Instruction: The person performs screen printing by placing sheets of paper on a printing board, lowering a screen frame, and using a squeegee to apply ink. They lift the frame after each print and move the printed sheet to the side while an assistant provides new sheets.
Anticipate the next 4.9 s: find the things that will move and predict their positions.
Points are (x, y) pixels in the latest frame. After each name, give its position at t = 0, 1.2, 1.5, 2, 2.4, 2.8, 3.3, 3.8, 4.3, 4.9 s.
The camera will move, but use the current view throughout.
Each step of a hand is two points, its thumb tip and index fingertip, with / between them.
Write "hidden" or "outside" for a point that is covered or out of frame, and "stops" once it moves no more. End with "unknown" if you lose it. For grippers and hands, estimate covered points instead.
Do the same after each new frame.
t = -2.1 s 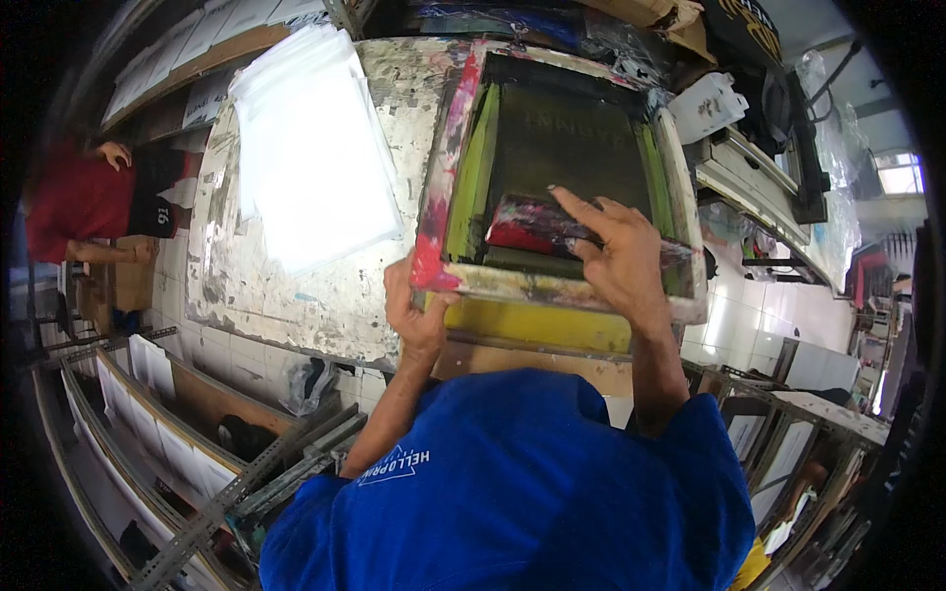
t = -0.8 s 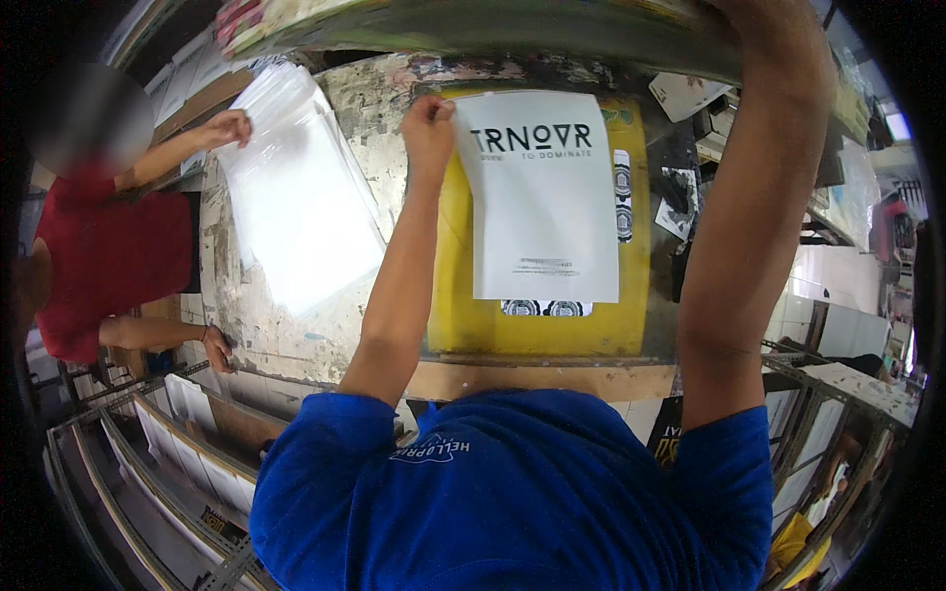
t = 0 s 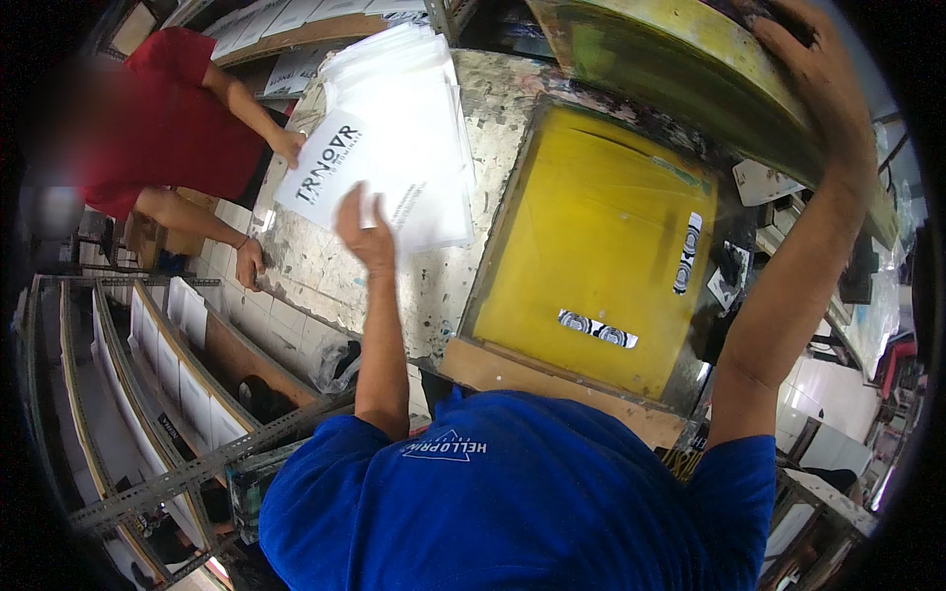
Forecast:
paint-stained screen printing frame: (695, 71) (710, 94) (714, 101) (711, 115) (649, 186) (620, 226) (616, 220) (608, 222) (614, 219) (648, 207)
red paint-stained squeegee: hidden hidden hidden hidden (670, 177) (616, 307) (628, 231) (652, 126) (642, 164) (666, 291)
white sheet: hidden (610, 213) (620, 234) (619, 236) (617, 273) stops
left hand: (378, 200)/(360, 190) (618, 272)/(630, 237) (623, 296)/(638, 261) (625, 297)/(641, 264) (544, 266)/(472, 158) (518, 326)/(493, 271) (511, 328)/(494, 284) (515, 332)/(493, 288) (513, 331)/(493, 287) (510, 266)/(487, 232)
right hand: (754, 24)/outside (741, 3)/outside (744, 13)/outside (737, 10)/outside (686, 211)/(682, 154) (604, 305)/(601, 268) (620, 241)/(613, 196) (641, 134)/(631, 97) (635, 168)/(621, 142) (639, 315)/(641, 253)

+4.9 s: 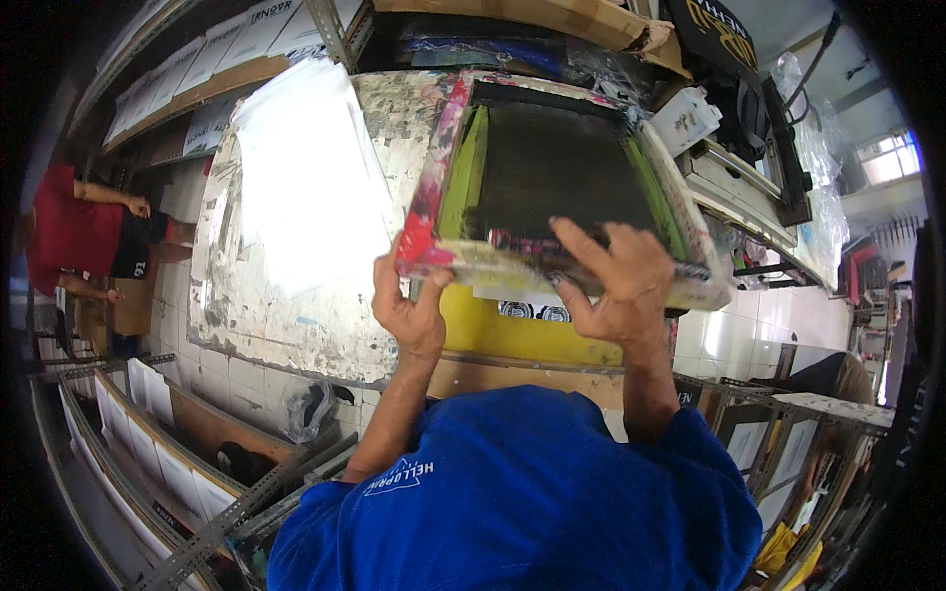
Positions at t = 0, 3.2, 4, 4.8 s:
paint-stained screen printing frame: (556, 180) (582, 63) (596, 68) (591, 81)
white sheet: hidden (390, 205) (544, 217) (543, 220)
left hand: (436, 268)/(408, 241) (429, 251)/(419, 229) (551, 272)/(557, 235) (552, 277)/(559, 241)
right hand: (571, 284)/(557, 224) outside outside (595, 3)/outside

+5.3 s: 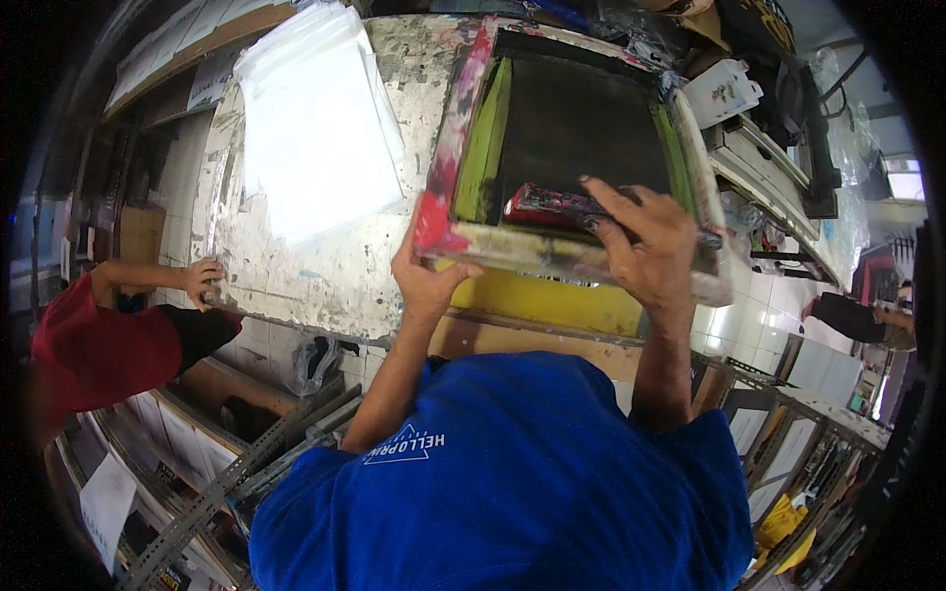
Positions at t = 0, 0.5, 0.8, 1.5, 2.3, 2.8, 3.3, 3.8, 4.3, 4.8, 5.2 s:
paint-stained screen printing frame: (571, 148) (565, 153) (560, 154) (552, 156) (585, 119) (638, 9) outside outside outside outside outside
red paint-stained squeegee: (606, 219) (569, 222) (580, 122) (583, 51) (615, 174) hidden hidden hidden hidden hidden hidden
white sheet: hidden hidden hidden hidden (549, 248) (549, 248) (581, 159) (482, 133) (286, 192) (276, 207) (276, 207)
left hand: (482, 264)/(431, 205) (468, 286)/(441, 245) (471, 292)/(441, 249) (475, 294)/(442, 250) (472, 206)/(406, 161) (496, 77)/(482, 63) (515, 85)/(509, 82) (350, 128)/(348, 129) (220, 272)/(222, 273) (393, 192)/(385, 189) (389, 167)/(386, 165)
right hand: (594, 225)/(589, 176) (557, 237)/(547, 188) (574, 133)/(562, 88) (579, 60)/(570, 32) (610, 206)/(593, 136) outside outside outside outside outside outside

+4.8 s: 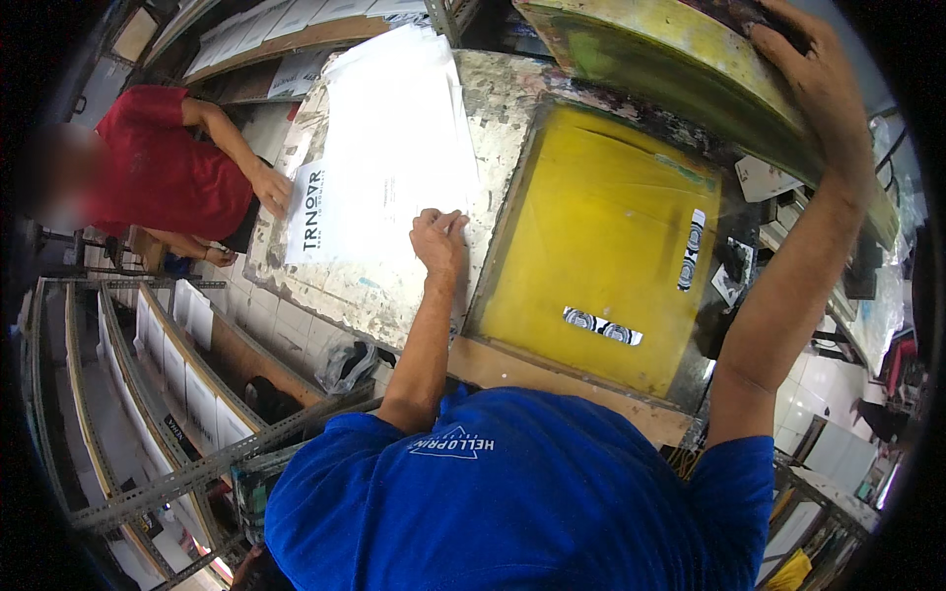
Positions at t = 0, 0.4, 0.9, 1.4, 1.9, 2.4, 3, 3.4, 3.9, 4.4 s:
paint-stained screen printing frame: (695, 74) (700, 81) (719, 89) (719, 97) (715, 107) (672, 150) (627, 217) (623, 214) (612, 213) (623, 220)
red paint-stained squeegee: hidden hidden hidden hidden hidden hidden (614, 306) (641, 205) (655, 117) (662, 163)
white sheet: hidden (415, 146) (554, 200) (624, 228) (625, 235) (631, 249) hidden hidden hidden hidden
left hand: (462, 222)/(456, 217) (465, 198)/(462, 196) (575, 262)/(579, 226) (632, 296)/(646, 262) (632, 306)/(647, 274) (586, 249)/(528, 159) (517, 322)/(500, 278) (517, 326)/(498, 285) stops
right hand: (748, 31)/outside (749, 22)/outside (748, 15)/outside (747, 12)/outside (746, 16)/outside (719, 155)/(708, 95) (600, 315)/(594, 269) (634, 210)/(626, 167) (644, 119)/(635, 88) (661, 163)/(665, 124)

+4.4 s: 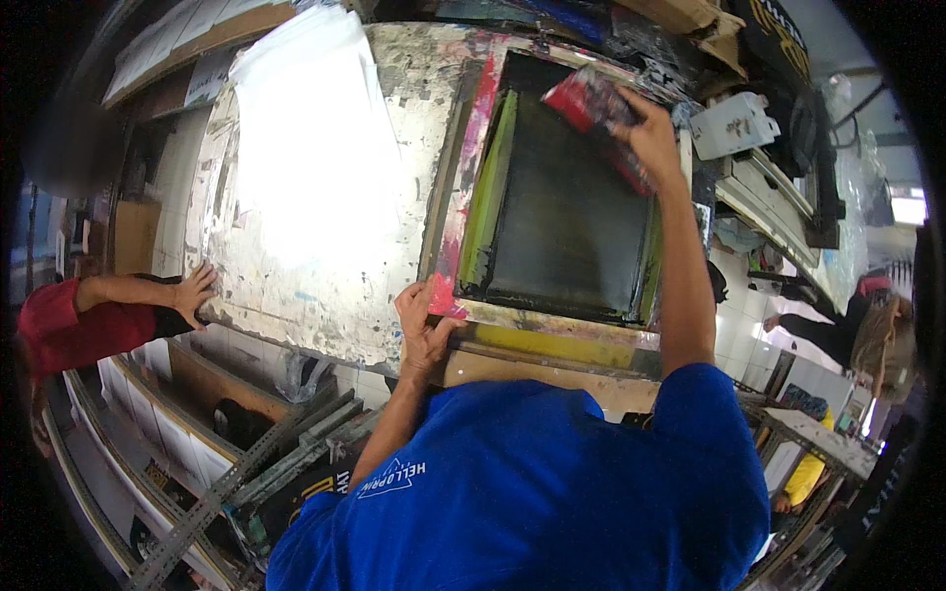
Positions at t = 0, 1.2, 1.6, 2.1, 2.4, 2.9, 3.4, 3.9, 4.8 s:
paint-stained screen printing frame: (569, 192) hidden hidden (688, 66) (688, 50) (675, 48) (663, 49) (671, 50) (696, 83)
white sheet: hidden (565, 208) (569, 207) (516, 173) (380, 198) (267, 244) stops
white sheet: hidden hidden hidden hidden hidden hidden (319, 149) (315, 140) (564, 198)
left hand: (469, 322)/(438, 280) (525, 110)/(507, 95) (533, 98)/(520, 84) (398, 117)/(377, 110) (258, 209)/(243, 215) (317, 203)/(300, 199) (380, 192)/(370, 186) (355, 172)/(350, 169) (570, 265)/(582, 224)

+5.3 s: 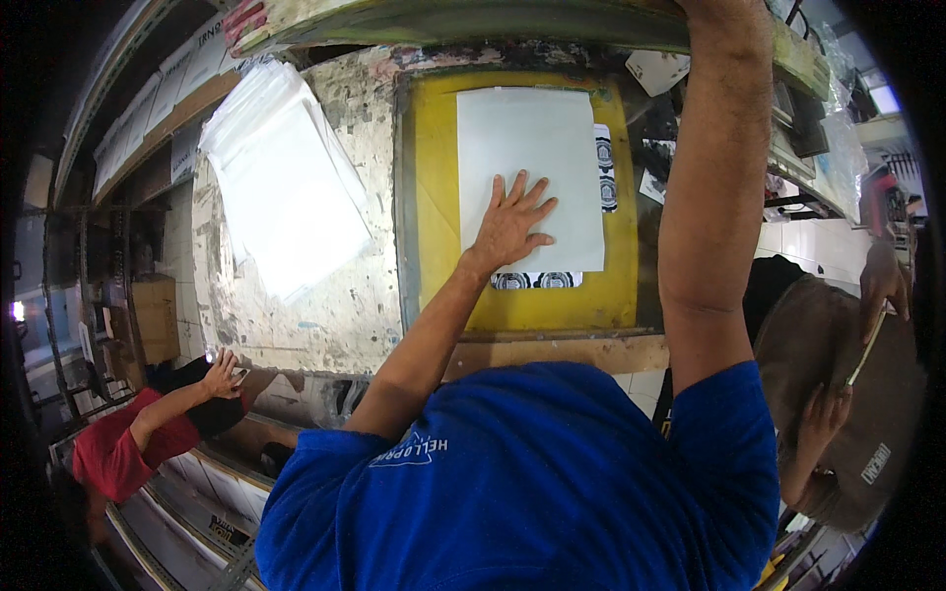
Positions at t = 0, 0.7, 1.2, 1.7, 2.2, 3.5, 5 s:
paint-stained screen printing frame: (517, 18) (510, 49) (509, 60) (510, 169) (521, 159) (518, 163) outside
red paint-stained squeegee: hidden hidden hidden (541, 236) (540, 207) (536, 129) hidden
left hand: (551, 242)/(553, 200) (544, 219)/(530, 169) (505, 243)/(485, 193) (458, 298)/(408, 256) (459, 307)/(420, 272) (461, 312)/(415, 277) (456, 95)/(449, 93)
right hand: outside outside outside (535, 238)/(511, 200) (533, 221)/(507, 176) (541, 130)/(526, 82) outside

